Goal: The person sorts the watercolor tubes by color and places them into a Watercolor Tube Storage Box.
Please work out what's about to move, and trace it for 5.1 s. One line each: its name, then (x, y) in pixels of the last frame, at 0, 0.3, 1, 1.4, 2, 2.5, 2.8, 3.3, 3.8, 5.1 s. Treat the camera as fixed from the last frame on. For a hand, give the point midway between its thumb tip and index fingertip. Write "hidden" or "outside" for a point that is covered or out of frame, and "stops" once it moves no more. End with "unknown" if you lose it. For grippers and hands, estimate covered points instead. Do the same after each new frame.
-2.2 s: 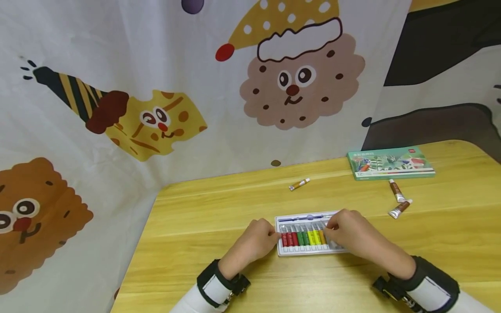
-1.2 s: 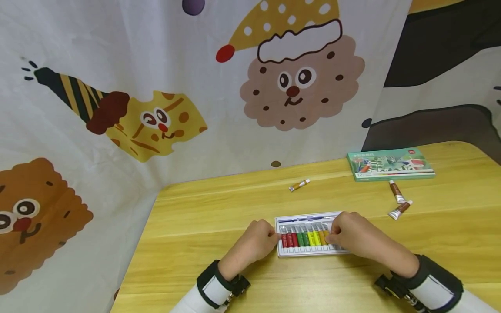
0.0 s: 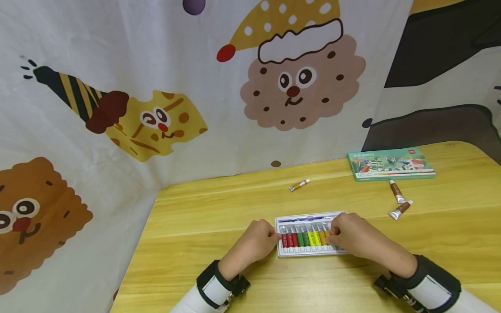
ochre paint tube: (299, 185) (299, 185) (299, 185) (296, 186) (298, 184) (307, 179) (318, 183) (329, 209) (333, 228) (334, 234)
right hand: (334, 244) (330, 233) (301, 188) (299, 189) (301, 185) (308, 183) (317, 189) (328, 212) (332, 227) (335, 238)

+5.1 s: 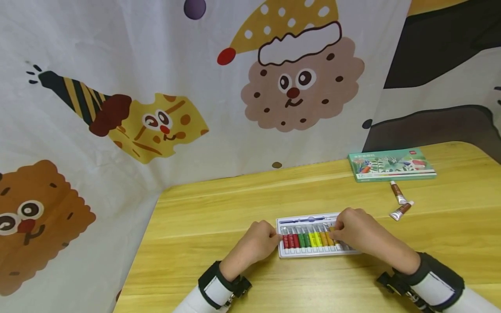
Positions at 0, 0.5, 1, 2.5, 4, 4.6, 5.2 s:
brown paint tube: (402, 210) (402, 210) (402, 210) (402, 210) (400, 210) (392, 201) (357, 216)
right hand: (336, 239) (339, 242) (341, 243) (340, 245) (407, 213) (396, 209) (357, 217)

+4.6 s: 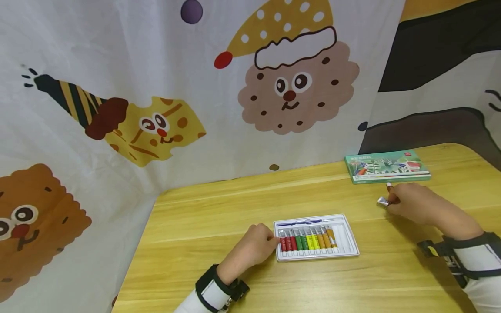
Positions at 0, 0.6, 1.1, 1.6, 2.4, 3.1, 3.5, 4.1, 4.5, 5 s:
brown paint tube: (388, 203) (354, 217) (340, 233) (338, 238) stops
right hand: (392, 210) (354, 219) (340, 235) (338, 238) (344, 244) (343, 245) (343, 225) (392, 191) (399, 197) (401, 193)

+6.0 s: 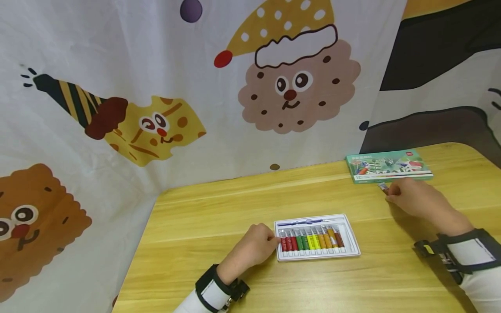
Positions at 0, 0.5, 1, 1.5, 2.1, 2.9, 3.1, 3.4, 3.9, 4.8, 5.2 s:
brown paint tube: (387, 191) (386, 195) (376, 193) (355, 209) (345, 231) (345, 237) stops
right hand: (394, 199) (394, 203) (382, 200) (359, 215) (348, 238) (348, 241) (350, 242) (350, 244) (350, 244) (350, 243) (354, 221)

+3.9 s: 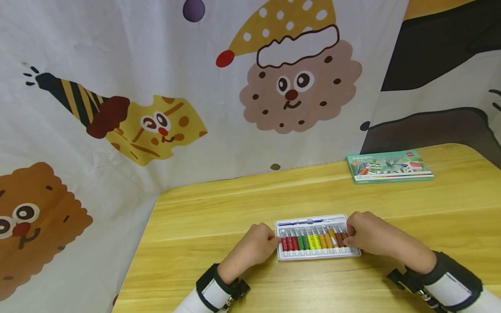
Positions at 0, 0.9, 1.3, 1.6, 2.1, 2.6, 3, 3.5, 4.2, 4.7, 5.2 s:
green illustrated watercolor box: (390, 166) (390, 166) (390, 166) (390, 166) (388, 167) (373, 170) (356, 177) (331, 186) (300, 192) stops
right hand: (351, 244) (350, 243) (354, 221) (391, 178) (421, 171) (405, 176) (388, 180) (364, 184) (332, 193) (350, 212) (361, 235)

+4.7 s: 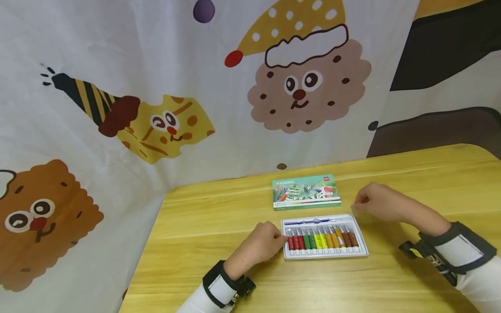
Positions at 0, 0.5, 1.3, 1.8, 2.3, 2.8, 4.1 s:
green illustrated watercolor box: (306, 192) (306, 192) (307, 192) (294, 194) (269, 199) (255, 207) (250, 212)
white plastic paint tray: (324, 237) (324, 237) (324, 237) (324, 237) (324, 237) (324, 237) (343, 229)
left hand: (286, 246) (285, 244) (288, 198) (275, 200) (252, 206) (238, 212) (225, 217)
right hand: (357, 212) (368, 235) (369, 236) (369, 237) (369, 237) (368, 237) (382, 223)

